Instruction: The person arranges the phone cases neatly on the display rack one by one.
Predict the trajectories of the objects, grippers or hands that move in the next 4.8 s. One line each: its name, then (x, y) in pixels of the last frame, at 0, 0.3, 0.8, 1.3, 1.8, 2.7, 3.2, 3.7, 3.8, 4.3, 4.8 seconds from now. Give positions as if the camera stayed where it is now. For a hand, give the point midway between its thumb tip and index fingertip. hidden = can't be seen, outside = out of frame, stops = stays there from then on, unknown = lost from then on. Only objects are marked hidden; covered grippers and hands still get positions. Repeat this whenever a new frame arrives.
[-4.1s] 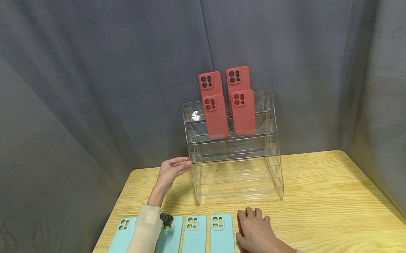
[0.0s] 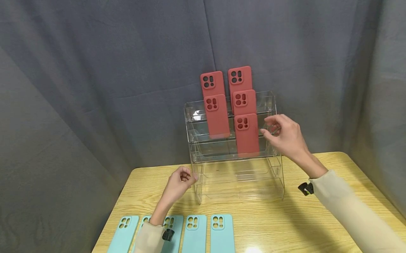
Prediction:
turquoise phone case: (222, 237) (222, 237) (222, 237) (222, 237) (222, 237) (224, 236) (225, 236) (224, 237) (224, 236) (229, 223) (223, 181)
left hand: (197, 174) (205, 188) (214, 205) (222, 216) (226, 219) (231, 221) (234, 223) (235, 225) (235, 225) (238, 202) (230, 163)
right hand: (261, 126) (271, 128) (279, 133) (280, 139) (276, 142) stops

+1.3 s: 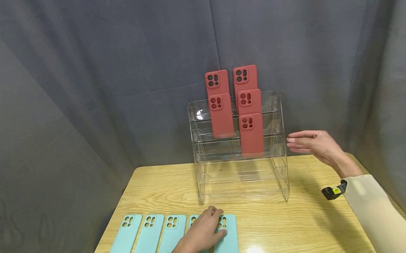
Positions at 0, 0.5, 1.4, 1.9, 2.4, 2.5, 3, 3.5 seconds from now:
turquoise phone case: (227, 238) (227, 238) (228, 237) (228, 237) (227, 238) (227, 237) (232, 223) (227, 182)
left hand: (225, 216) (229, 220) (235, 222) (238, 224) (238, 226) (238, 226) (241, 202) (235, 163)

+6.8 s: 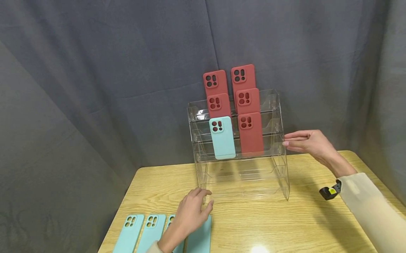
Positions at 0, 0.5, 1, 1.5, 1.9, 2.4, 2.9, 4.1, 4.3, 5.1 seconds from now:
turquoise phone case: (199, 238) (199, 238) (200, 237) (200, 237) (201, 237) (208, 229) (227, 193) (250, 154) (252, 154) (255, 156)
left hand: (213, 192) (212, 213) (213, 218) (214, 220) (213, 220) (219, 208) (233, 172) (257, 138) (259, 139) (262, 142)

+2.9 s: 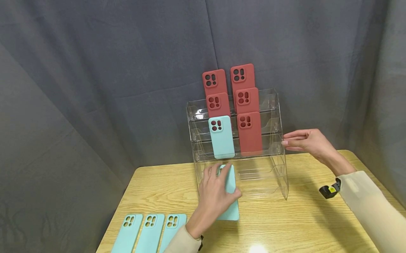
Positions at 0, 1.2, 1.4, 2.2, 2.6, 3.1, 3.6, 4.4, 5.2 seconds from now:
turquoise phone case: (226, 193) (249, 153) (251, 154) stops
left hand: (233, 171) (256, 137) (258, 138) (261, 141) (259, 145) (224, 151) (198, 185) (186, 216) (190, 217)

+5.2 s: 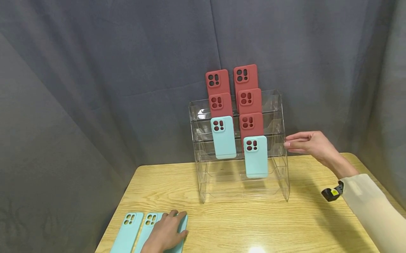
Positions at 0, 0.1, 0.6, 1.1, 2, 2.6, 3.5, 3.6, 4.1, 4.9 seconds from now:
turquoise phone case: (175, 237) (175, 237) (178, 234) (192, 214) (221, 169) (227, 154) (227, 158) stops
left hand: (190, 217) (190, 217) (192, 213) (202, 189) (227, 151) (233, 138) (234, 143) (234, 143) (231, 146) (186, 189)

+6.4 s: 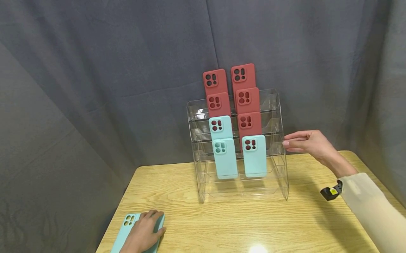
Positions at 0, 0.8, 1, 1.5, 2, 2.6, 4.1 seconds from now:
turquoise phone case: (150, 237) (151, 237) (151, 237) (151, 236) (162, 228) (196, 203) (255, 172)
left hand: (169, 216) (169, 216) (168, 215) (169, 215) (179, 201) (207, 179) (262, 154)

